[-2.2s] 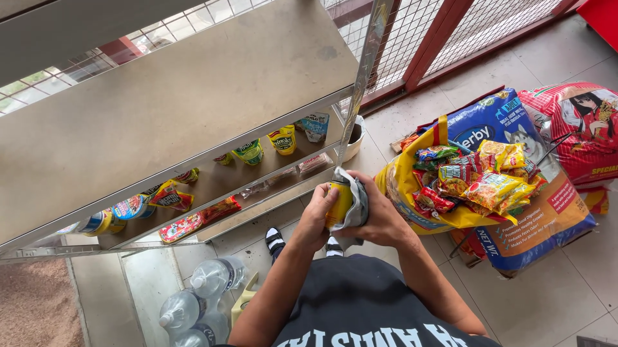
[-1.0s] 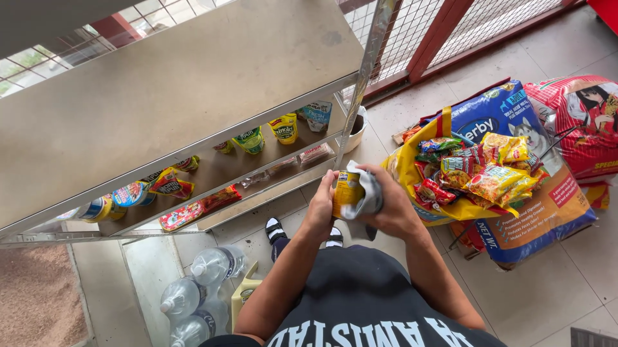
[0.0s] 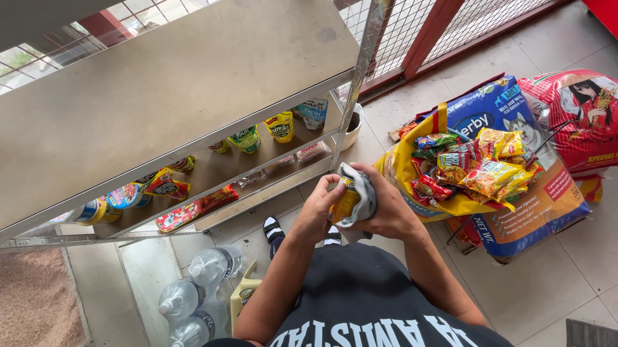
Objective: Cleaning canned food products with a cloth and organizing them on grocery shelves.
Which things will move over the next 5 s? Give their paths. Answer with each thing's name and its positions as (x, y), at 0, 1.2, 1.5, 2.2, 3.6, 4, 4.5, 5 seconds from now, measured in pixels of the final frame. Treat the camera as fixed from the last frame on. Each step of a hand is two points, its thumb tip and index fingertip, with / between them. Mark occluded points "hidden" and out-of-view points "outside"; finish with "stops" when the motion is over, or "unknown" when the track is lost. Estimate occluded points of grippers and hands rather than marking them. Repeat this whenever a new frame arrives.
grey cleaning cloth: (361, 197) (363, 196) (370, 189) (361, 196) (369, 188) (363, 191) (370, 187) (370, 189)
left hand: (339, 183)/(340, 178) (339, 184)/(348, 189) (339, 182)/(353, 190) (339, 181)/(350, 186) (341, 184)/(351, 192) (340, 182)/(352, 188) (336, 174)/(359, 190) (346, 179)/(355, 187)
right hand: (344, 223)/(353, 163) (341, 219)/(350, 168) (351, 192)/(365, 168) (340, 226)/(351, 167) (355, 196)/(366, 168) (350, 200)/(365, 161) (354, 194)/(369, 162) (353, 205)/(364, 163)

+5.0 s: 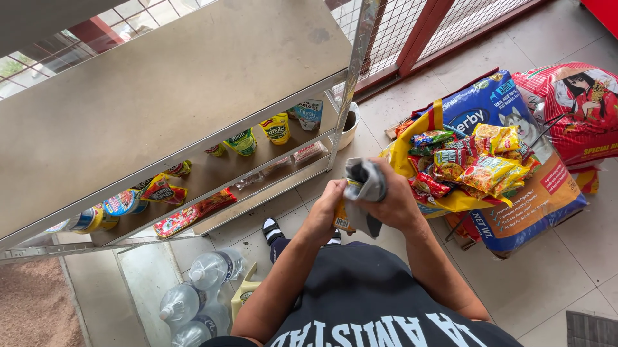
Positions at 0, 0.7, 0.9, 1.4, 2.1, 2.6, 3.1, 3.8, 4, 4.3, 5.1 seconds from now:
yellow and red food can: (345, 206) (341, 190) (346, 206) (348, 205) (313, 199) (310, 194) (317, 185) (370, 263) (370, 274) (374, 273) (376, 254)
grey cleaning cloth: (364, 189) (358, 191) (371, 178) (369, 181) (334, 180) (334, 183) (321, 197) (369, 288) (388, 303) (401, 302) (388, 275)
left hand: (340, 179)/(349, 187) (331, 170)/(352, 181) (338, 174)/(348, 183) (339, 175)/(345, 181) (310, 164)/(324, 186) (309, 171)/(321, 185) (315, 165)/(333, 182) (385, 244)/(386, 267) (388, 252)/(389, 279) (396, 260)/(398, 271) (396, 234)/(400, 257)
right hand: (347, 206)/(358, 163) (345, 223)/(361, 160) (349, 190)/(377, 153) (348, 192)/(361, 166) (319, 193)/(331, 159) (312, 192)/(337, 163) (290, 208)/(338, 165) (340, 280)/(403, 271) (359, 286)/(422, 287) (379, 290)/(432, 294) (353, 272)/(418, 252)

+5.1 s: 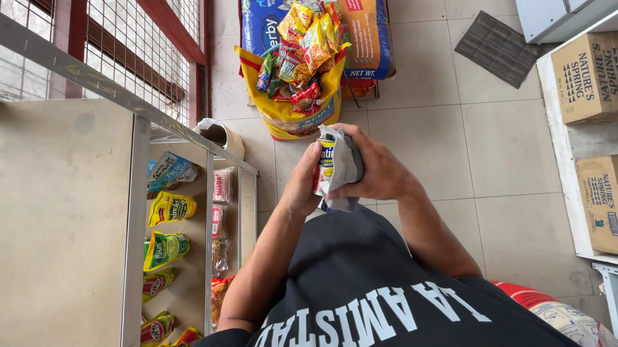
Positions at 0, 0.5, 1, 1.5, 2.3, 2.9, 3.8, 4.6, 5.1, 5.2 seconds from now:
yellow and red food can: (324, 167) (304, 167) (265, 172) (267, 177) (275, 161) (278, 153) (262, 174) (257, 191) (254, 200) (250, 202)
grey cleaning cloth: (342, 165) (322, 140) (276, 164) (259, 147) (265, 130) (284, 134) (257, 141) (251, 156) (252, 167) (244, 187)
left hand: (313, 141)/(336, 147) (282, 138)/(318, 150) (244, 151)/(262, 147) (238, 169)/(260, 154) (245, 156)/(270, 142) (252, 140)/(277, 131) (247, 163)/(244, 157) (225, 180)/(247, 168) (216, 184)/(257, 174) (211, 184)/(249, 172)
right hand: (328, 195)/(333, 129) (312, 159)/(309, 120) (283, 187)/(251, 136) (263, 167)/(241, 131) (274, 152)/(244, 121) (303, 162)/(258, 120) (261, 169)/(239, 132) (247, 176)/(238, 139) (246, 188)/(234, 150) (252, 216)/(226, 164)

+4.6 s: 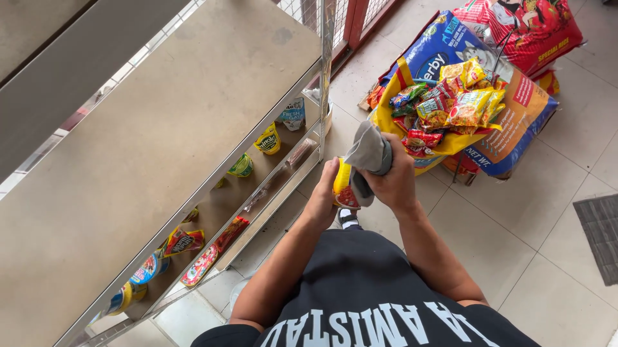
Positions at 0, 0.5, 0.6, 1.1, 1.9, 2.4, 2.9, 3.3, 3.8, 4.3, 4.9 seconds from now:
yellow and red food can: (345, 185) (339, 190) (336, 189) (318, 182) (307, 204) (295, 213) (288, 216) (329, 201) (359, 181) (367, 183) hidden
grey cleaning cloth: (368, 158) (361, 166) (344, 175) (337, 178) (322, 187) (314, 199) (303, 190) (347, 170) (379, 156) (368, 146) (375, 162)
left hand: (333, 159)/(350, 162) (326, 156)/(357, 173) (321, 153)/(352, 167) (313, 155)/(342, 163) (308, 171)/(319, 173) (294, 190)/(307, 192) (284, 179)/(303, 191) (327, 171)/(335, 176) (353, 151)/(360, 153) (345, 156)/(357, 155) (355, 161)/(358, 158)
right hand: (351, 169)/(371, 139) (342, 177)/(361, 144) (331, 201)/(347, 149) (320, 211)/(336, 147) (304, 215)/(321, 159) (292, 234)/(305, 175) (287, 212)/(301, 167) (329, 192)/(344, 150) (369, 180)/(372, 129) (367, 171)/(356, 129) (385, 199)/(359, 134)

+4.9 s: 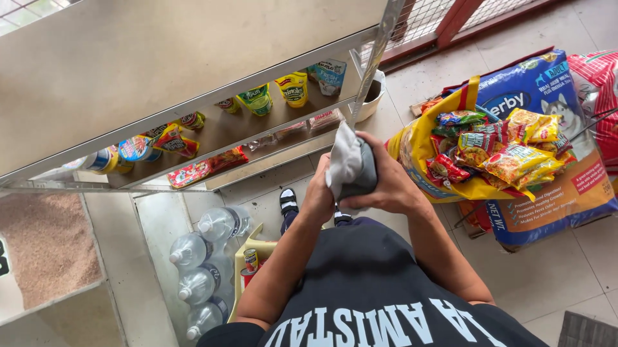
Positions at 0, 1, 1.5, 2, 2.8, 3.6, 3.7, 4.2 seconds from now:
yellow and red food can: hidden (374, 171) (371, 170) (385, 164) (372, 167) (362, 170) (359, 167) (364, 159)
grey cleaning cloth: (351, 167) (418, 151) (398, 188) (427, 180) (400, 178) (384, 182) (387, 173) (393, 182)
left hand: (337, 156)/(344, 156) (390, 191)/(383, 152) (396, 184)/(393, 148) (398, 181)/(397, 144) (392, 179)/(389, 144) (384, 178)/(379, 145) (380, 175)/(376, 141) (374, 173)/(374, 137)
right hand: (338, 205)/(353, 132) (407, 179)/(410, 151) (387, 198)/(393, 161) (410, 190)/(418, 158) (396, 183)/(403, 152) (381, 189)/(381, 156) (385, 183)/(388, 151) (385, 186)/(394, 160)

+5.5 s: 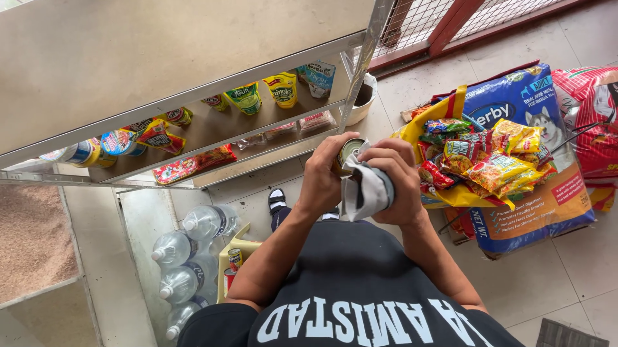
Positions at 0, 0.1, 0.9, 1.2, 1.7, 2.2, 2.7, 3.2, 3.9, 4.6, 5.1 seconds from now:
yellow and red food can: (350, 158) (352, 156) (349, 159) (349, 161) (345, 160) (342, 149) hidden hidden (305, 175) (291, 160) hidden
grey cleaning cloth: (366, 188) (387, 183) (375, 177) (382, 155) (382, 159) (397, 167) (367, 196) (335, 202) (309, 197) (302, 175) (287, 174)
left hand: (370, 170)/(359, 134) (372, 170)/(361, 133) (361, 168)/(361, 135) (363, 175)/(360, 136) (363, 177)/(352, 140) (356, 171)/(327, 140) (374, 190)/(380, 158) (340, 207)/(356, 184) (308, 205)/(319, 185) (299, 191)/(309, 171) (293, 185)/(301, 166)
right hand: (353, 182)/(361, 168) (367, 182)/(375, 163) (378, 186)/(366, 152) (394, 169)/(378, 129) (398, 176)/(379, 135) (393, 177)/(398, 141) (376, 202)/(364, 172) (345, 219)/(335, 177) (313, 213)/(307, 176) (310, 194)/(301, 155) (299, 194)/(287, 153)

